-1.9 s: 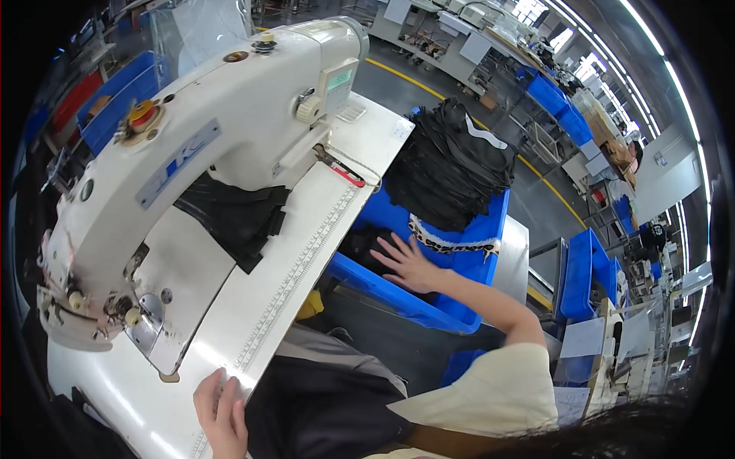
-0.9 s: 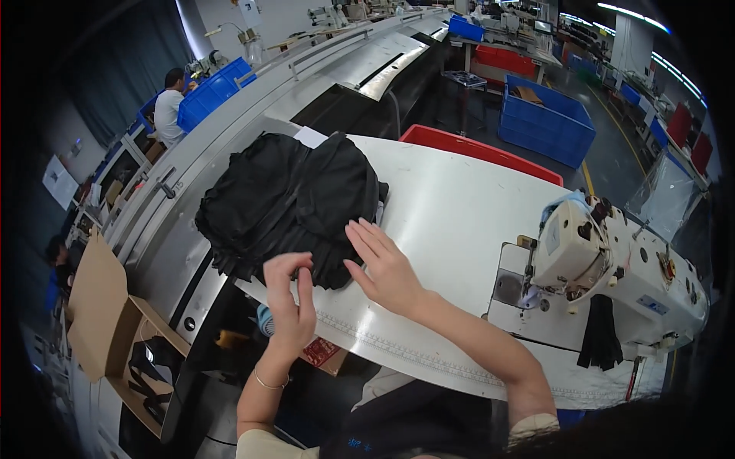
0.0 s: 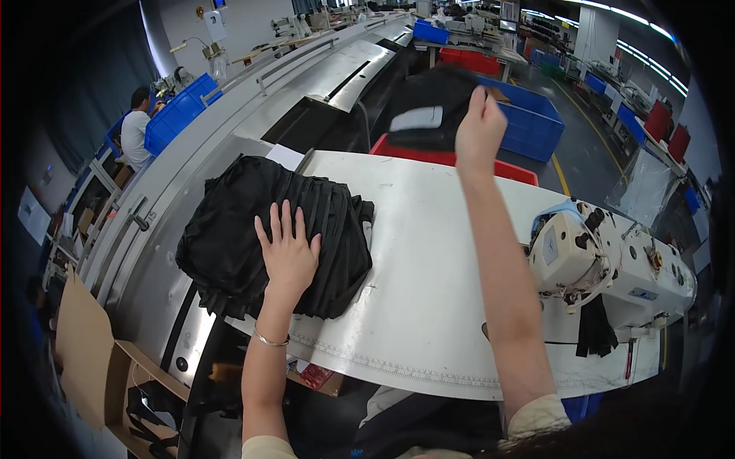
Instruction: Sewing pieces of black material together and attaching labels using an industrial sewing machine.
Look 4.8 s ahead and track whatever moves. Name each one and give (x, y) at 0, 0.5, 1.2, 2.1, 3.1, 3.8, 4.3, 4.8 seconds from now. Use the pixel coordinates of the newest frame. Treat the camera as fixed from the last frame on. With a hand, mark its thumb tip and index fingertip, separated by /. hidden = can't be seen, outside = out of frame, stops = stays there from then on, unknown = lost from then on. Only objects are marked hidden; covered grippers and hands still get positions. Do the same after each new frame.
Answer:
black fabric cap piece with white label: (430, 109) (456, 329) (448, 326) (482, 329) (504, 309) stops
narrow black fabric strip: hidden hidden hidden hidden hidden (630, 345) (517, 418) (507, 397)
left hand: (315, 235)/(298, 208) (440, 331)/(442, 323) (442, 308)/(445, 298) (487, 279)/(489, 272) (487, 431)/(518, 429) (591, 323)/(595, 302) (506, 423)/(501, 422) (503, 403)/(512, 376)
right hand: (478, 85)/(467, 111) (414, 395)/(414, 373) (457, 342)/(448, 323) (492, 375)/(493, 360) (586, 282)/(590, 270) (637, 371)/(639, 351) (528, 431)/(521, 406) (505, 410)/(507, 396)

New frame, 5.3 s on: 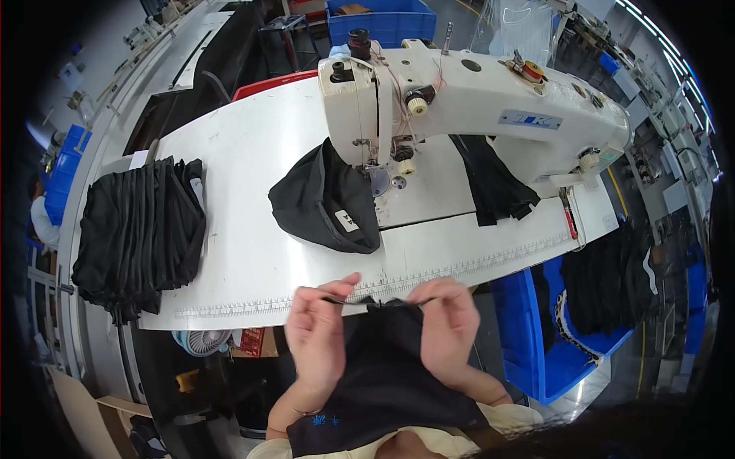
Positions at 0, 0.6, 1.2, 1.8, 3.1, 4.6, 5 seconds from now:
black fabric cap piece with white label: (324, 202) (324, 202) (324, 202) (304, 170) hidden hidden (291, 228)
narrow black fabric strip: (379, 303) (386, 349) (423, 320) (388, 258) hidden hidden (380, 258)
left hand: (341, 304)/(332, 290) (369, 357)/(371, 348) (401, 308)/(415, 282) (347, 216)/(349, 203) (340, 235)/(349, 215) (345, 251)/(361, 232) (350, 249)/(361, 232)
right hand: (425, 303)/(428, 296) (388, 362)/(381, 334) (430, 329)/(420, 323) (404, 233)/(386, 205) (407, 253)/(404, 245) (398, 259)/(380, 237) (388, 244)/(377, 228)

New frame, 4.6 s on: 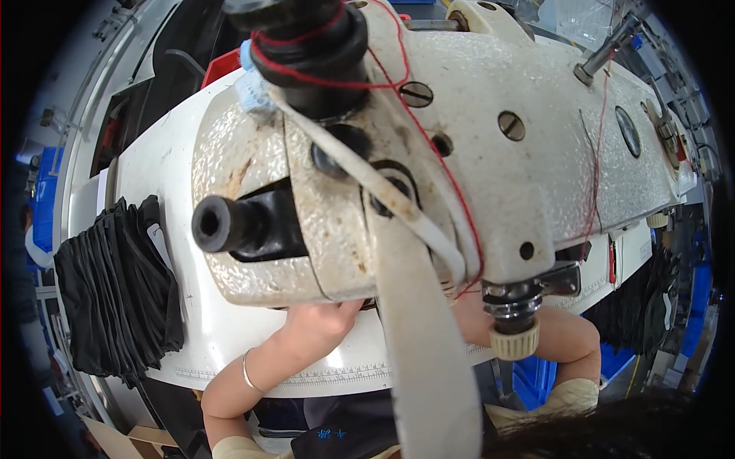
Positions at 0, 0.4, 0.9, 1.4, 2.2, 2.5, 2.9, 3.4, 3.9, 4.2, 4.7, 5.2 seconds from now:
black fabric cap piece with white label: hidden (273, 300) (271, 284) (270, 261) (250, 280) (262, 298) (274, 314) (286, 305) (300, 295) (308, 266) (317, 314) (259, 272)
narrow black fabric strip: hidden (388, 332) (390, 330) (389, 322) (393, 344) (394, 345) (396, 342) (398, 339) (384, 317) (391, 325) (394, 329) (383, 311)
left hand: (345, 300)/(363, 280) (351, 299)/(364, 280) (349, 288)/(364, 264) (331, 313)/(336, 283) (343, 307)/(356, 284) (336, 305)/(365, 281) (357, 315)/(378, 292) (355, 296)/(364, 269) (348, 362)/(341, 356) (316, 320)/(311, 319) (340, 382)/(348, 377) (225, 271)/(232, 255)
right hand: (409, 315)/(388, 292) (399, 311)/(384, 291) (379, 296)/(381, 277) (421, 280)/(398, 259) (407, 298)/(392, 287) (410, 308)/(395, 294) (416, 323)/(398, 302) (408, 305)/(406, 292) (403, 392)/(384, 389) (399, 386)/(382, 368) (413, 394)/(403, 382) (417, 389)/(404, 374)

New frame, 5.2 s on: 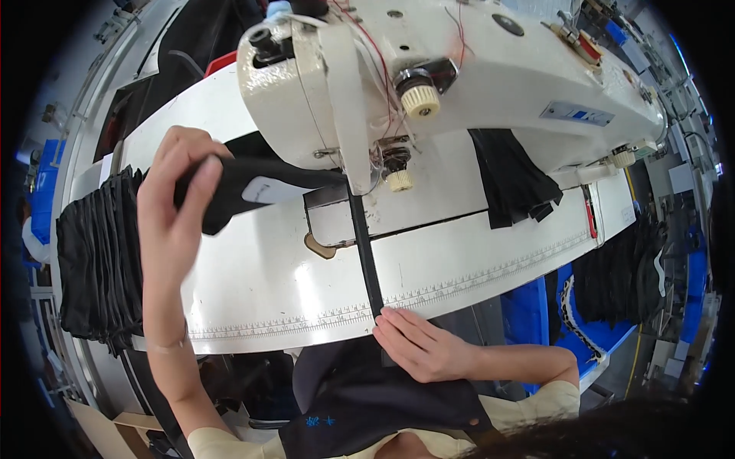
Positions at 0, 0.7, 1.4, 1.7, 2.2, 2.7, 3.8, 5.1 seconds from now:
black fabric cap piece with white label: (253, 184) (313, 249) (318, 251) (311, 256) hidden hidden hidden (235, 241)
narrow black fabric strip: (367, 262) (374, 278) (375, 276) (373, 277) (366, 268) (422, 301) (416, 290) (355, 279)
left hand: (224, 180)/(232, 170) (350, 340)/(360, 318) (357, 339)/(371, 315) (354, 333)/(369, 306) (344, 259)/(353, 244) (331, 258)/(342, 234) (324, 234)/(339, 216) (326, 249)/(307, 207)

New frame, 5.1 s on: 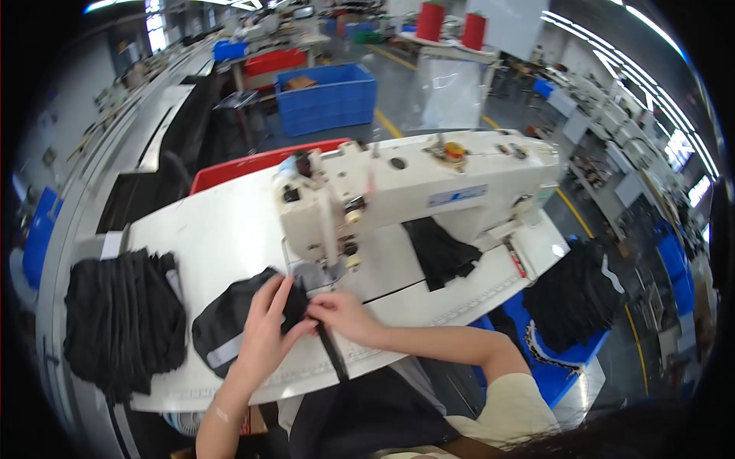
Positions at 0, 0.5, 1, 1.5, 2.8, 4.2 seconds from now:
black fabric cap piece with white label: (239, 319) (230, 323) (230, 280) (224, 285) (254, 304) (223, 332)
narrow black fabric strip: (331, 347) (326, 347) (338, 350) (334, 353) (330, 307) (346, 347)
left hand: (307, 322)/(292, 292) (307, 314)/(305, 301) (305, 265)/(302, 241) (285, 287)/(289, 263) (310, 337)/(302, 310) (305, 318)/(308, 308)
right hand: (309, 308)/(306, 318) (333, 348)/(320, 341) (354, 319)/(340, 309) (358, 328)/(344, 319) (344, 367)/(318, 339) (360, 336)/(360, 330)

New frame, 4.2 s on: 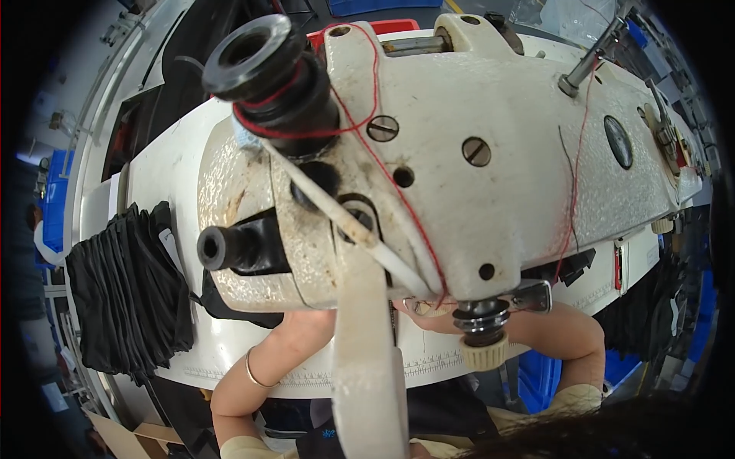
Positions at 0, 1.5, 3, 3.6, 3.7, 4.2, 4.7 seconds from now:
black fabric cap piece with white label: (235, 310) (250, 302) (225, 266) (235, 250) (238, 250) (259, 272) (251, 299)
narrow black fabric strip: (396, 327) (393, 324) (385, 344) (385, 334) (382, 332) (375, 342) (365, 377)
left hand: (348, 289)/(354, 277) (359, 300)/(368, 286) (357, 289)/(371, 269) (354, 275)/(370, 254) (355, 276)/(371, 255) (353, 284)/(356, 271) (342, 298)/(355, 281)
right hand: (418, 314)/(419, 308) (413, 306)/(413, 302) (415, 307)/(395, 294) (413, 296)/(404, 288) (420, 291)/(416, 284) (407, 303)/(388, 291) (415, 317)/(401, 304)

